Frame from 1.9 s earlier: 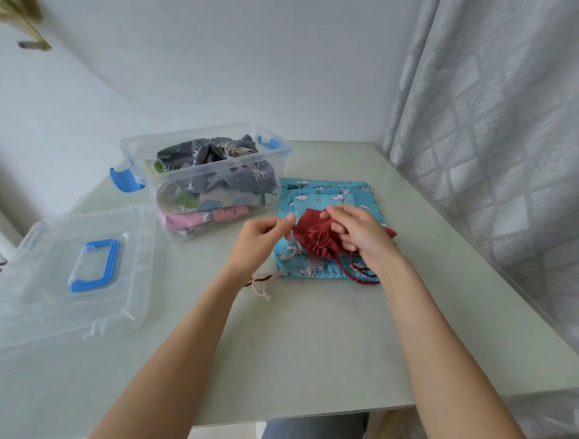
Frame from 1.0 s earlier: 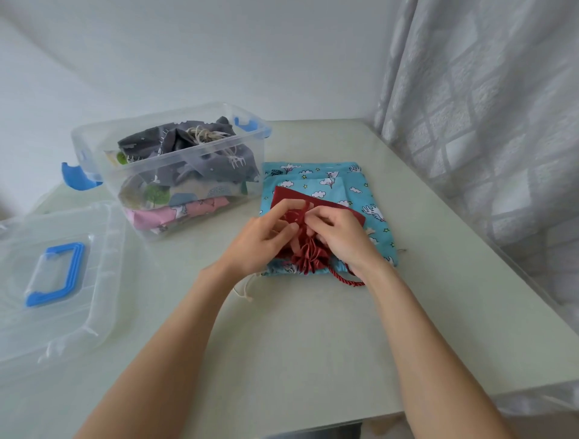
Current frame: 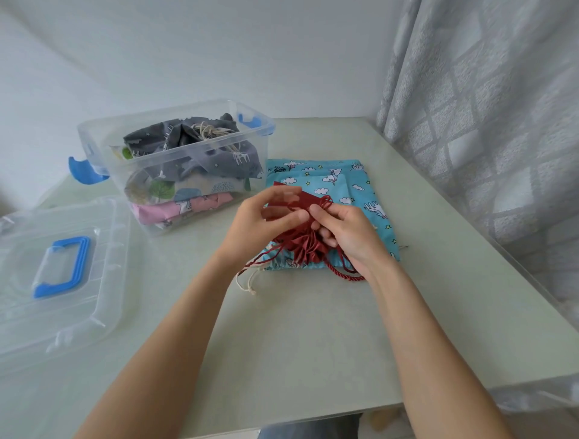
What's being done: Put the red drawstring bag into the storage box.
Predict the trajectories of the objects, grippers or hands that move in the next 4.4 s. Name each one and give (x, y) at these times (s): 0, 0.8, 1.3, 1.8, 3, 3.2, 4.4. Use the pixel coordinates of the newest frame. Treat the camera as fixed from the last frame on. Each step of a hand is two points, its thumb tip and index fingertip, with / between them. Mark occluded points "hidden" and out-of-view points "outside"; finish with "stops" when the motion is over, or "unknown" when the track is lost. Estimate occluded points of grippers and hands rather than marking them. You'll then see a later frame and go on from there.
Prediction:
red satin drawstring bag: (303, 222) (300, 222) (302, 225) (302, 224) (297, 221) (300, 221) (155, 130)
left hand: (304, 215)/(303, 196) (299, 223)/(302, 227) (302, 219)/(307, 210) (289, 218)/(295, 208) (271, 247)/(283, 241) (259, 209)/(265, 197) (128, 111)/(129, 99)
right hand: (310, 207)/(307, 224) (307, 225)/(307, 215) (313, 215)/(312, 211) (310, 218)/(309, 207) (344, 211)/(336, 217) (337, 204)/(340, 175) (197, 147)/(171, 127)

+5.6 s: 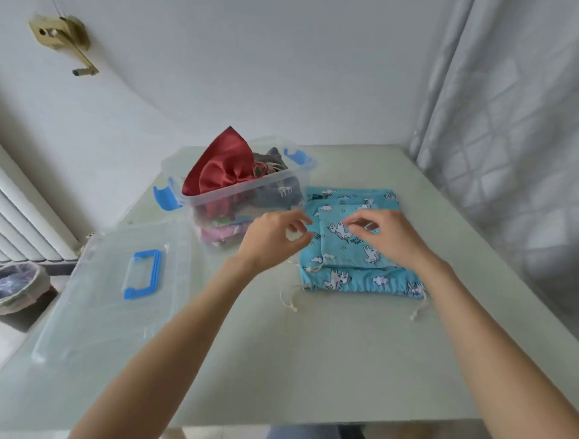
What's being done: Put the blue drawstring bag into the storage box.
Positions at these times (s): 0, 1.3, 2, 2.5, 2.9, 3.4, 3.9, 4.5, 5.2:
small blue unicorn drawstring bag: (342, 237) (356, 237) (347, 247) (349, 252) (333, 253) (335, 259) (337, 261) (341, 267) (342, 271)
left hand: (312, 230)/(311, 224) (304, 221)/(313, 238) (281, 226)/(280, 241) (297, 224)/(301, 244) (301, 221)/(326, 215) (323, 227)/(345, 224) (321, 228)/(330, 212) (343, 252)/(343, 241) (333, 253)/(337, 257)
right hand: (349, 229)/(341, 225) (408, 222)/(409, 226) (407, 224)/(405, 232) (405, 226)/(403, 240) (329, 255)/(329, 243) (326, 247)/(333, 252) (339, 237)/(339, 243) (354, 244)/(348, 247) (342, 250)/(339, 242)

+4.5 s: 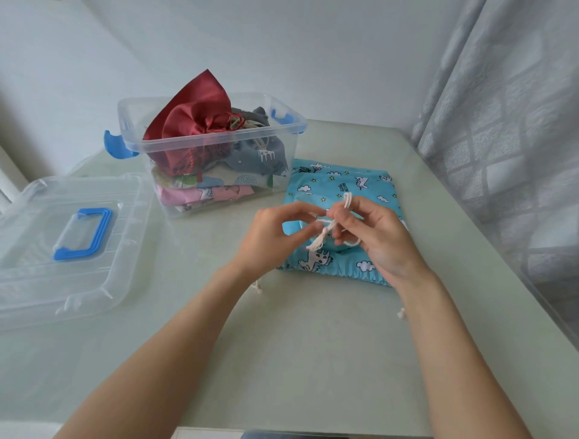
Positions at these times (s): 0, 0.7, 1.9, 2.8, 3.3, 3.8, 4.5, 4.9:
small blue unicorn drawstring bag: (317, 240) (318, 245) (324, 238) (320, 240) (322, 244) (322, 244) (321, 249) (322, 251)
left hand: (322, 226)/(324, 213) (311, 226)/(315, 231) (298, 216)/(294, 208) (299, 226)/(297, 225) (307, 233)/(300, 236) (306, 231)/(306, 236) (311, 242)/(327, 224) (317, 245)/(324, 229)
right hand: (335, 213)/(328, 218) (322, 223)/(319, 212) (369, 211)/(374, 236) (342, 227)/(348, 232) (330, 218)/(324, 221) (334, 225)/(330, 221) (323, 226)/(318, 226) (309, 231)/(312, 232)

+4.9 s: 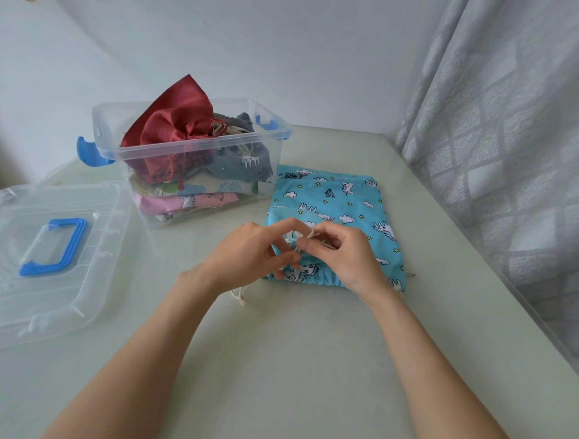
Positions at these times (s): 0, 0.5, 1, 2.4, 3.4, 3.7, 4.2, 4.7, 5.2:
small blue unicorn drawstring bag: (308, 259) (307, 254) (309, 257) (307, 256) (305, 253) (307, 246) (307, 253) (295, 248) (293, 241)
left hand: (302, 253)/(310, 236) (299, 226)/(299, 215) (302, 234)/(298, 234) (305, 234)/(298, 242) (290, 229)/(293, 227) (275, 214)/(279, 215) (290, 219)/(296, 212) (280, 226)/(275, 201) (283, 222)/(283, 206)
right hand: (294, 239)/(298, 240) (307, 231)/(306, 239) (303, 227)/(304, 244) (312, 231)/(311, 230) (313, 234)/(324, 233) (318, 228)/(329, 232) (324, 244)/(328, 239) (308, 249)/(309, 230) (314, 241)/(325, 229)

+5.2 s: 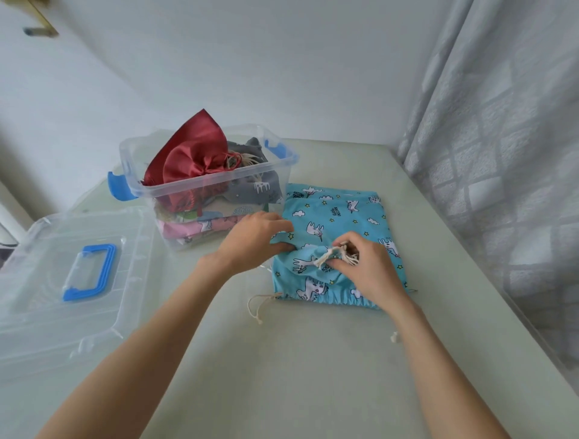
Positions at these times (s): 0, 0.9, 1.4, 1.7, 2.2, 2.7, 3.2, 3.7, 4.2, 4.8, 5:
small blue unicorn drawstring bag: (303, 262) (192, 155) (196, 159) stops
large blue unicorn drawstring bag: (337, 228) (337, 228) (337, 228) (337, 228) (342, 252) (344, 246) (339, 234) (332, 237) stops
left hand: (294, 245)/(293, 229) (199, 154)/(192, 132) (194, 119)/(201, 115) (314, 231)/(314, 218) (274, 300)/(267, 282) (260, 273)/(262, 277) (250, 227)/(257, 222) (244, 225)/(253, 245) (283, 263)/(276, 258) (278, 267)/(277, 261) (261, 243)/(274, 226)
right hand: (323, 262)/(332, 251) (198, 137)/(207, 154) (237, 141)/(231, 142) (334, 239)/(325, 235) (399, 318)/(406, 300) (419, 288)/(421, 298) (432, 246)/(432, 256) (446, 251)/(456, 271) (381, 279)/(381, 282) (395, 276)/(394, 266) (390, 244)/(373, 234)

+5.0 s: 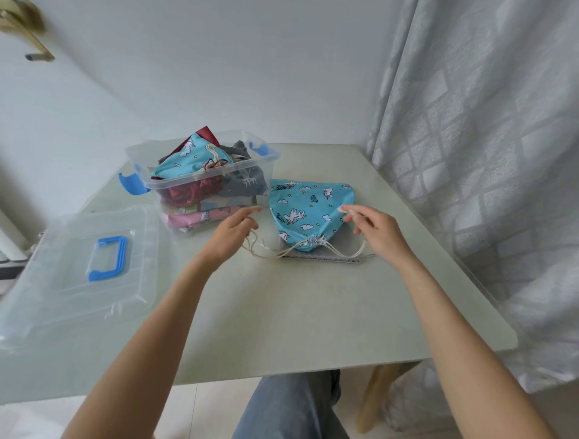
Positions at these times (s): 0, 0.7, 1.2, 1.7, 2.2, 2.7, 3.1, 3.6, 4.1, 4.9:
large blue unicorn drawstring bag: (309, 213) (311, 207) (314, 200) (312, 206) (309, 203) (313, 204) (311, 201) (310, 199) (313, 206) (310, 208)
left hand: (254, 222)/(263, 208) (224, 234)/(225, 220) (254, 178)/(254, 173) (298, 200)/(299, 200) (314, 230)/(315, 220) (305, 217)/(306, 209) (309, 229)/(314, 213) (312, 220)/(307, 212) (285, 221)/(291, 199) (274, 214)/(277, 220)
right hand: (355, 214)/(342, 208) (279, 227)/(279, 228) (275, 212)/(273, 209) (312, 202)/(312, 202) (320, 196)/(318, 193) (327, 203)/(327, 192) (319, 207)/(320, 196) (308, 215)/(313, 201) (332, 201)/(335, 195) (347, 206)/(345, 200)

